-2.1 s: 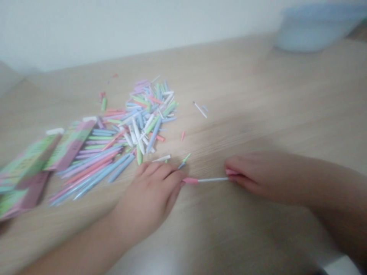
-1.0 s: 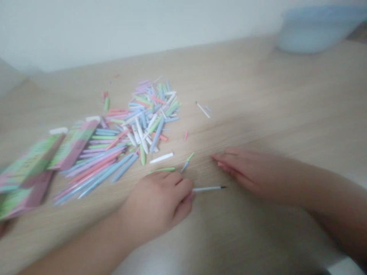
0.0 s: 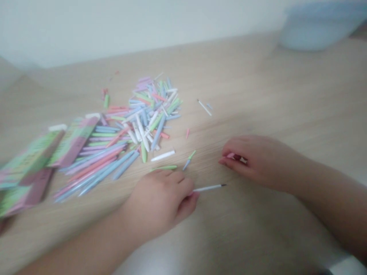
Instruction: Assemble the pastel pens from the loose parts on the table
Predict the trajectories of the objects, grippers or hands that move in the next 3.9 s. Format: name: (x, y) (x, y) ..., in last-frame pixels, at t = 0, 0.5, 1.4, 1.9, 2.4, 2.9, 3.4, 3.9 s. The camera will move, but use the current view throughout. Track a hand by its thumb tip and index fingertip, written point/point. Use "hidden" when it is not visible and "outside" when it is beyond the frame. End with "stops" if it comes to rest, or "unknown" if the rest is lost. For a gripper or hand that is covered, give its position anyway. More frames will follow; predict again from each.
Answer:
pink pen barrel: (190, 193) (177, 190) (168, 213) (177, 219) (174, 198) (175, 195) (179, 198) (181, 198)
pink pen tip section: (232, 156) (235, 159) (246, 181) (230, 171) (218, 164) (221, 161) (221, 157) (223, 152)
white ink refill: (209, 188) (208, 180) (229, 191) (226, 191) (192, 171) (192, 169) (196, 171) (197, 172)
left hand: (194, 194)/(184, 200) (187, 188)/(174, 201) (164, 226)/(162, 222) (199, 245)/(180, 226) (186, 192)/(177, 201) (185, 190)/(177, 198) (186, 193)/(178, 200) (188, 195)/(180, 201)
right hand: (222, 159)/(230, 162) (220, 176)/(211, 163) (224, 196)/(228, 204) (221, 207)/(222, 211) (209, 168)/(202, 167) (218, 147)/(215, 150) (218, 146)/(223, 152) (218, 139)/(221, 151)

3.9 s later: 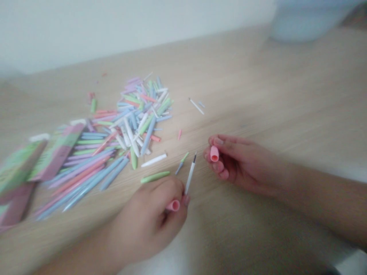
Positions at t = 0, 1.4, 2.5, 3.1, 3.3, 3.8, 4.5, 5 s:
pink pen barrel: (174, 205) (188, 189) (198, 187) (195, 187) (196, 188) (195, 188) stops
pink pen tip section: (214, 154) (187, 192) stops
white ink refill: (190, 176) (190, 158) (195, 160) stops
left hand: (182, 201)/(172, 209) (187, 195)/(192, 193) (195, 200)/(199, 189) (192, 198)/(196, 193) (193, 197)/(197, 192) (191, 197)/(196, 193) (189, 197)/(205, 193) (191, 194)/(196, 194)

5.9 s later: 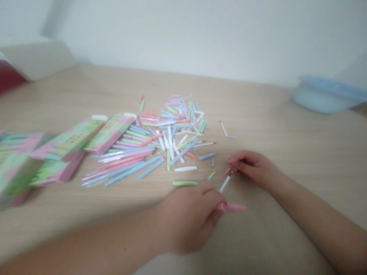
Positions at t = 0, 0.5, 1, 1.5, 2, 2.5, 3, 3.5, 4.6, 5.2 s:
pink pen barrel: (222, 207) (222, 207) (216, 200) (215, 202) (216, 202) (216, 203) (217, 204) (209, 194) (212, 198) (212, 198)
pink pen tip section: (237, 208) (237, 208) (237, 208) (237, 208) (237, 208) (237, 208) (237, 208) (237, 208) hidden (228, 199)
white ink refill: (225, 183) (225, 183) (221, 179) (221, 180) (221, 181) (221, 183) (225, 186) (242, 189) (225, 197) (226, 200)
small metal spring: (231, 167) (230, 164) (230, 168) (229, 170) (228, 171) (228, 174) (238, 177) (276, 184) (238, 198) (239, 201)
left hand: (221, 210)/(222, 214) (221, 208)/(223, 213) (207, 201)/(214, 204) (206, 203)/(216, 206) (207, 203)/(215, 207) (206, 204)/(216, 207) (207, 203)/(216, 206) (209, 194)/(214, 196) (205, 201)/(217, 200) (205, 201)/(214, 201)
right hand: (230, 163)/(232, 164) (229, 164)/(232, 162) (233, 167)/(230, 165) (235, 164)/(232, 169) (233, 167)/(231, 172) (232, 172)/(229, 174) (228, 183)/(225, 182) (257, 188)/(255, 185) (234, 204)/(232, 197) (225, 211)/(225, 201)

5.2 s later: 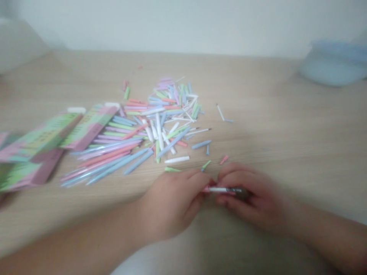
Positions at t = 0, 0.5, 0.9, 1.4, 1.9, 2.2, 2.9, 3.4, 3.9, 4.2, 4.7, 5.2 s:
pink pen tip section: (221, 192) (238, 175) (243, 173) (243, 178) (220, 187) (219, 187) (220, 190) (221, 190) (220, 190) (223, 192) (222, 193) (221, 190)
white ink refill: (222, 190) (217, 183) (218, 184) (217, 183) hidden hidden hidden hidden hidden hidden hidden hidden
small metal spring: (236, 191) (228, 181) (228, 182) (228, 182) hidden hidden hidden hidden hidden hidden hidden hidden
left hand: (199, 193)/(209, 192) (201, 187)/(200, 194) (202, 188)/(200, 195) (203, 186)/(200, 194) (200, 192)/(209, 192) stops
right hand: (220, 204)/(219, 194) (244, 175)/(238, 175) (250, 173)/(247, 170) (254, 177)/(253, 175) (234, 191)/(231, 192) (231, 193)/(229, 193) (230, 196)/(225, 192) (234, 195)/(230, 197) (233, 197)/(229, 195) (224, 201)/(233, 199) (225, 201)/(236, 201) (231, 194)/(231, 195)

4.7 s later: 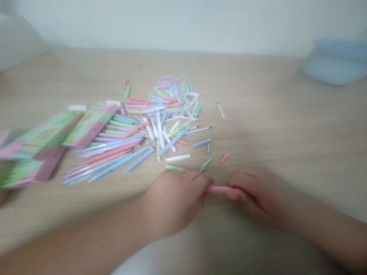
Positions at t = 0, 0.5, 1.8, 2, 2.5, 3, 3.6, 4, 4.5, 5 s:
pink pen barrel: (208, 189) (208, 187) (205, 187) (205, 187) (209, 189) (214, 156) (97, 157) (89, 157) stops
pink pen tip section: (222, 190) (222, 187) (223, 190) (223, 189) (225, 192) (244, 155) (123, 148) (112, 150) (108, 151) (108, 151)
left hand: (200, 192)/(207, 189) (200, 190)/(208, 188) (201, 193)/(209, 180) (203, 190)/(210, 178) (210, 193)/(203, 194) (216, 206)/(232, 192) (216, 204)/(216, 189) (216, 201)/(219, 177) (215, 203)/(213, 181) (214, 201)/(213, 176)
right hand: (226, 198)/(236, 198) (232, 191)/(232, 193) (224, 195)/(223, 195) (224, 194)/(223, 195) (217, 199)/(222, 199) (239, 156)/(235, 158) (135, 148)/(138, 148) (118, 152)/(124, 151) (136, 128)/(134, 122) (150, 122)/(152, 104)

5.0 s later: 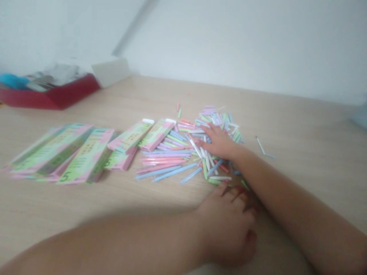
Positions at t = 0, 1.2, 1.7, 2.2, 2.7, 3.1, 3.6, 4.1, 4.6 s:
pile of pastel pen parts: (214, 137) (226, 139) (230, 139) stops
right hand: (197, 142)/(199, 127) (221, 143)/(215, 137) (195, 150)/(188, 147) (197, 149)/(191, 144) (197, 149)/(192, 144) (198, 148)/(198, 149) (203, 151)/(202, 152) (205, 152)/(212, 156) (205, 178)/(206, 181)

